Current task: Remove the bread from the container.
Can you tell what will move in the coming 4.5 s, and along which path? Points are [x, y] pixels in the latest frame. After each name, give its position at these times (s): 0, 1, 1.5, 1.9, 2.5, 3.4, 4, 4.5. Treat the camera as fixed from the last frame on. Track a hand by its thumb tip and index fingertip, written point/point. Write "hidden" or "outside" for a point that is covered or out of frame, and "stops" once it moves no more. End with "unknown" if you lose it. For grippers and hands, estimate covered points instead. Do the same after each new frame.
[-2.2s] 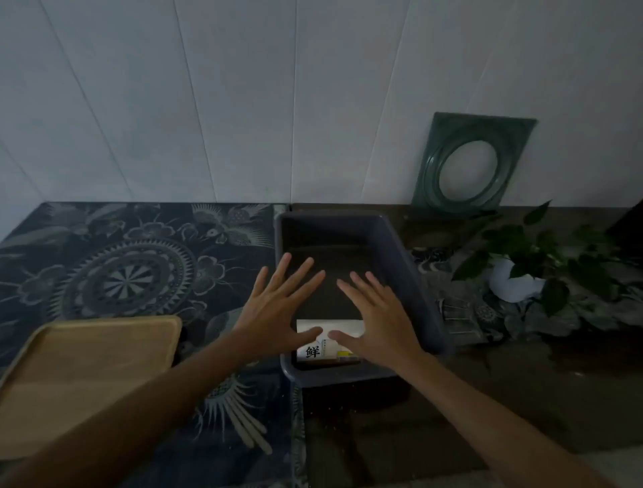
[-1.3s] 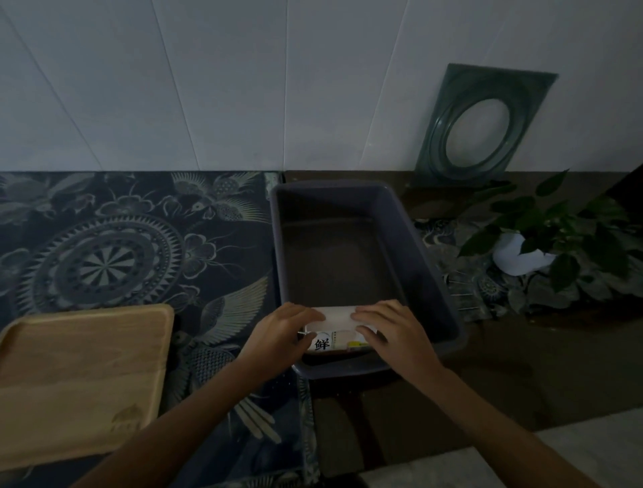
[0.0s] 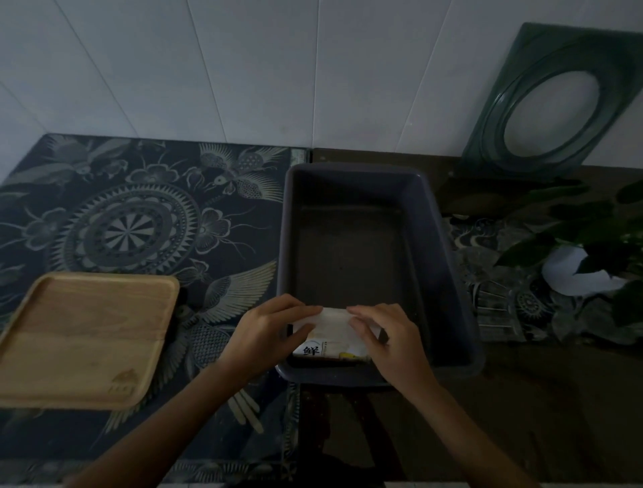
white paper bread bag: [335, 335] [334, 330] [331, 313] [335, 316] [319, 308] [337, 296] stops
left hand: [310, 326]/[319, 306] [325, 306]/[327, 305] [328, 282]/[330, 282] [323, 268]/[328, 266] [322, 279]/[328, 277] [326, 267]/[329, 263] [323, 274]/[326, 271] [319, 276]/[323, 271]
right hand: [353, 320]/[350, 309] [346, 321]/[345, 304] [336, 344]/[336, 340] [340, 384]/[337, 380] [326, 320]/[313, 305] [314, 344]/[321, 297] [324, 349]/[324, 300] [316, 340]/[321, 297]

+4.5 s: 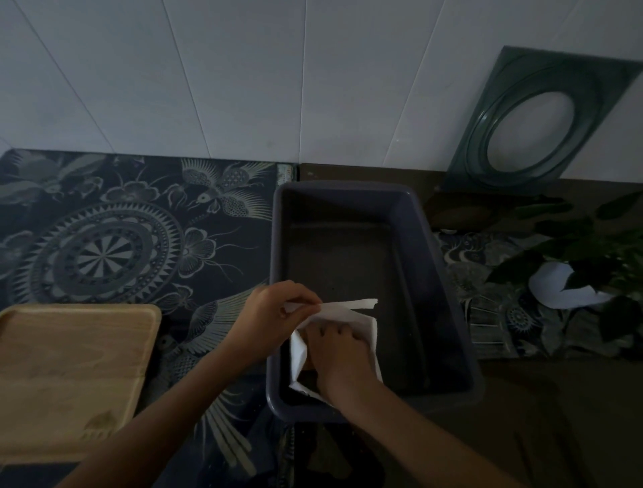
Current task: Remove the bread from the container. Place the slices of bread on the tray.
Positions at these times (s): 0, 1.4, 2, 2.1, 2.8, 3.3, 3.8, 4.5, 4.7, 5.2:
white paper bread bag: [334, 330] [332, 359] stops
slice of brown bread: hidden [335, 367] [336, 348] [335, 349] [303, 374] [206, 405] [88, 412] [69, 405] stops
slice of brown bread: hidden [335, 322] [323, 292] [322, 291] [292, 322] [189, 355] hidden hidden hidden hidden
slice of brown bread: hidden [333, 307] [326, 278] [326, 278] [291, 307] [190, 343] hidden hidden hidden hidden
slice of brown bread: hidden [321, 295] [327, 261] [328, 262] [293, 291] [190, 330] hidden hidden hidden hidden
left hand: [315, 307]/[319, 303] [301, 342]/[313, 279] [303, 362]/[314, 283] [298, 358]/[307, 283] [267, 395]/[271, 318] [169, 440]/[176, 364] [41, 442]/[63, 381] [34, 406]/[55, 392] [41, 406]/[54, 395] [35, 408]/[59, 394]
right hand: [312, 373]/[315, 326] [342, 372]/[345, 298] [352, 357]/[361, 281] [355, 352]/[362, 282] [331, 367]/[330, 307] [230, 398]/[232, 330] [100, 400]/[123, 353] [80, 400]/[104, 382] [81, 403]/[95, 388] [91, 400]/[101, 389]

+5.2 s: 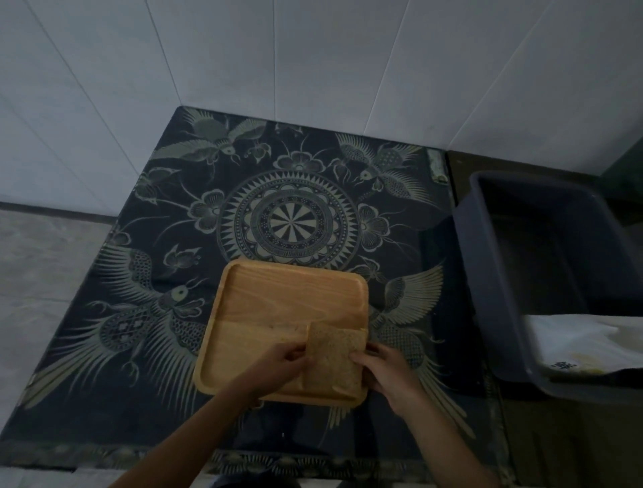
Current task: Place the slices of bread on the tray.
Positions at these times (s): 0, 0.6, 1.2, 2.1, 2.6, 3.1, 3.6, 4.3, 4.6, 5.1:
slice of brown bread: [334, 359] [334, 359] [323, 336] [360, 322] [312, 333] [246, 345] [243, 354] stops
left hand: [312, 357]/[318, 347] [314, 343]/[312, 324] [322, 344]/[322, 306] [348, 308]/[350, 296] [285, 338]/[286, 313] [217, 342]/[220, 325] [215, 351]/[216, 337] [208, 356]/[214, 347] [217, 341]/[217, 327] [283, 329]/[285, 313]
right hand: [349, 355]/[349, 347] [354, 354]/[360, 348] [339, 335]/[340, 325] [387, 314]/[378, 294] [339, 322]/[340, 307] [264, 335]/[270, 324] [260, 343]/[275, 330] [257, 348]/[277, 324] [256, 347]/[277, 320] [342, 335]/[352, 313]

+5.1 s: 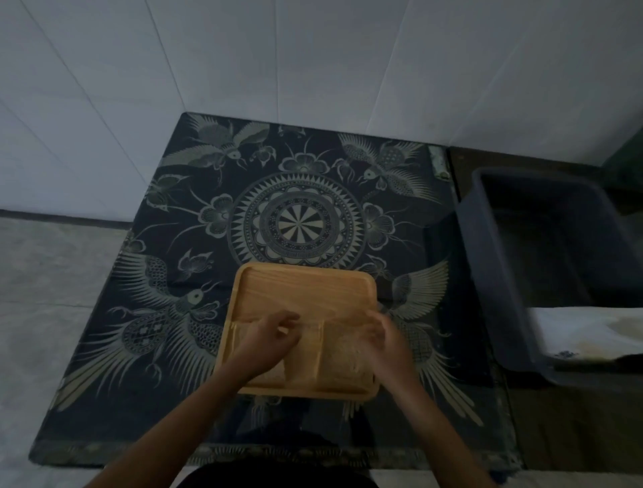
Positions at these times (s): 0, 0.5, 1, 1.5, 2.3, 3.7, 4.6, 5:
slice of brown bread: [344, 354] [349, 356] [347, 355] [348, 341] [311, 320] [264, 294] stops
left hand: [298, 329]/[299, 314] [325, 347]/[322, 336] [326, 347]/[324, 339] [330, 339]/[336, 317] [301, 317]/[310, 292] [242, 291]/[244, 283] [239, 291]/[243, 285] [254, 297]/[254, 284]
right hand: [355, 332]/[363, 311] [366, 353]/[371, 343] [364, 356]/[369, 345] [359, 355]/[363, 346] [327, 319]/[324, 303] [287, 290]/[292, 279] [288, 295]/[292, 283] [320, 299]/[323, 289]

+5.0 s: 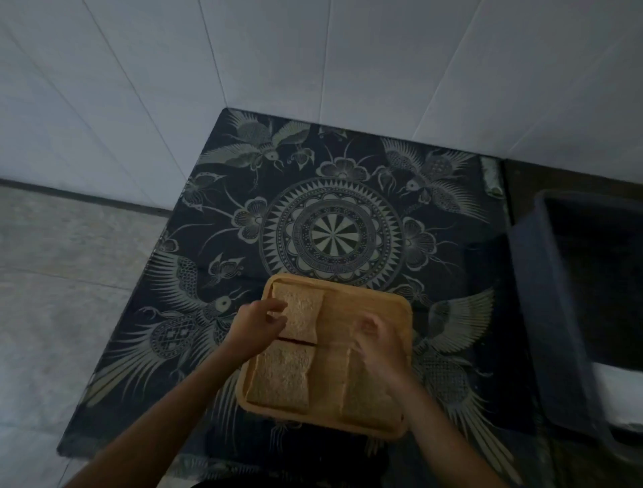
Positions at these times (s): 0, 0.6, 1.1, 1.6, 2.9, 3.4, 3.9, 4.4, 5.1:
slice of brown bread: [369, 394] [369, 394] [370, 387] [368, 389] [376, 326] stops
left hand: [283, 315]/[284, 300] [337, 368]/[337, 358] [349, 392]/[348, 382] [350, 390]/[350, 381] [355, 324]/[357, 318] [354, 330]/[354, 323] [356, 326]/[355, 317] [350, 338]/[348, 326] [348, 373]/[350, 354]
right hand: [352, 324]/[355, 312] [411, 372]/[410, 364] [395, 386]/[395, 381] [392, 390]/[395, 380] [396, 328]/[403, 317] [397, 334]/[401, 322] [401, 331]/[405, 319] [411, 349]/[411, 338] [403, 379]/[405, 365]

